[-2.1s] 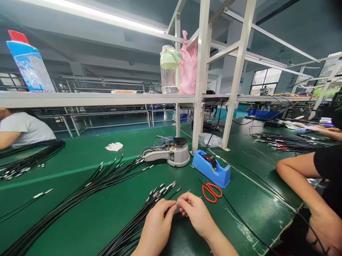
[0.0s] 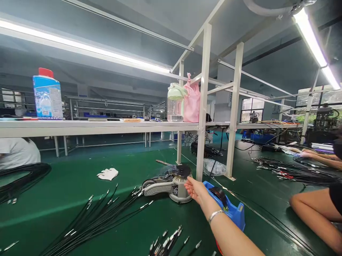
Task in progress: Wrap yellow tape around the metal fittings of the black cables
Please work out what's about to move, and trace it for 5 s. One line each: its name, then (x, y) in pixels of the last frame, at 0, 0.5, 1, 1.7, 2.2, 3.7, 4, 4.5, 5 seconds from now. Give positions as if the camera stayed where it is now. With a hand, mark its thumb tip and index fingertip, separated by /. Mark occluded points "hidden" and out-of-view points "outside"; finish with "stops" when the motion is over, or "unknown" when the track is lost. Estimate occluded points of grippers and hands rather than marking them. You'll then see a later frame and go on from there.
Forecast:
piece of yellow tape: hidden hidden (196, 232) outside outside outside outside outside outside
right hand: (188, 177)/(186, 183) (180, 178)/(178, 181) (194, 224)/(194, 230) outside outside outside outside outside outside

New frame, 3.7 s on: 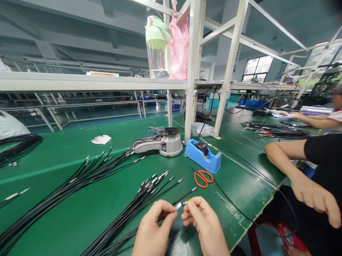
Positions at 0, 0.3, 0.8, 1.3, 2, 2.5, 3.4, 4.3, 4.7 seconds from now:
piece of yellow tape: (189, 201) (183, 214) (180, 214) (180, 211) (178, 212) (177, 213) (177, 214) (174, 213) (173, 213)
left hand: (176, 212)/(175, 217) (176, 216)/(177, 220) (173, 221)/(182, 220) (173, 220)/(182, 218) (173, 220)/(182, 214) (172, 217)/(175, 219) (171, 223)/(176, 227) (168, 222)/(173, 223) (170, 219)/(173, 226)
right hand: (189, 202)/(186, 209) (184, 216)/(183, 224) (180, 214)/(182, 225) (179, 213)/(181, 224) (178, 212)/(181, 223) (176, 213)/(177, 221) (175, 219)/(174, 223) (174, 218)/(173, 223) (173, 218)/(174, 225)

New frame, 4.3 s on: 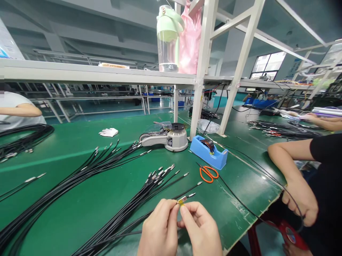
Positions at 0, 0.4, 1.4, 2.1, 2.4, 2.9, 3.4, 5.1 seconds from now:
black cable with metal fitting: (182, 201) (182, 201) (188, 216) (182, 212) (189, 214) (188, 232) (198, 236) hidden
piece of yellow tape: (181, 202) (181, 202) (187, 218) (190, 215) (191, 214) (195, 230) (201, 237) hidden
left hand: (176, 210)/(180, 211) (178, 207)/(180, 214) (187, 215)/(182, 232) (184, 214)/(181, 229) (186, 218)/(189, 225) (185, 233)/(187, 243) (196, 236)/(196, 249) (182, 220)/(183, 227)
right hand: (182, 207)/(180, 212) (181, 207)/(181, 214) (183, 210)/(184, 216) (182, 211)/(181, 217) (196, 206)/(194, 218) (198, 226)/(199, 233) (206, 230)/(206, 240) unknown

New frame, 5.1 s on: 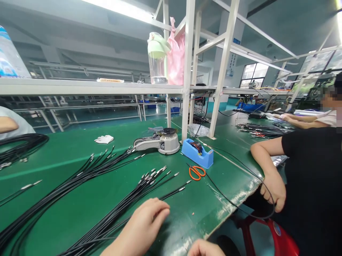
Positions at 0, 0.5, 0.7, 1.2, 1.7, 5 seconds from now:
black cable with metal fitting: (182, 188) (187, 181) (192, 181) (192, 182) (191, 184) (175, 178)
left hand: (169, 212)/(171, 219) (185, 181)/(185, 184) (186, 183)/(187, 188) (191, 185)/(193, 184) (187, 190)/(187, 190) (174, 185)/(176, 183)

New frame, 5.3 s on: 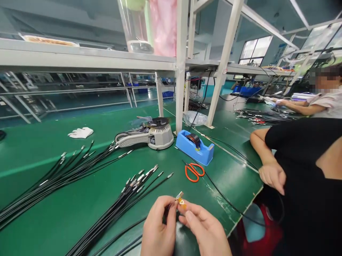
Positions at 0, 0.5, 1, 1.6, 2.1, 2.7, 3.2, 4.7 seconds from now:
left hand: (175, 206)/(177, 208) (174, 209)/(182, 210) (173, 211)/(182, 208) (174, 211)/(182, 208) (174, 210)/(181, 202) (177, 206)/(180, 206) (176, 208)/(180, 205) (179, 203)/(178, 216)
right hand: (187, 214)/(180, 205) (188, 218)/(180, 207) (187, 217)/(179, 206) (188, 216)/(179, 205) (187, 215)/(179, 205) (190, 212)/(182, 205) (193, 206)/(187, 204) (184, 204)/(181, 211)

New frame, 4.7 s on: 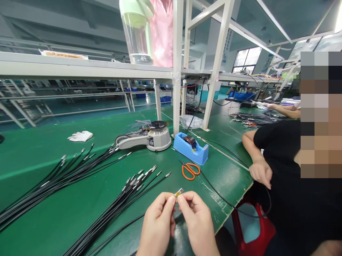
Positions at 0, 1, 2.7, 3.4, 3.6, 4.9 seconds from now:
black cable with metal fitting: (179, 193) (187, 203) (194, 225) hidden hidden hidden
piece of yellow tape: (177, 195) (185, 205) hidden hidden hidden hidden
left hand: (176, 196)/(175, 209) (186, 206)/(187, 212) (197, 229)/(194, 240) (171, 200)/(171, 199) (173, 195)/(174, 199) (170, 197)/(173, 195)
right hand: (181, 197)/(178, 204) (190, 204)/(191, 206) (198, 224)/(198, 233) unknown

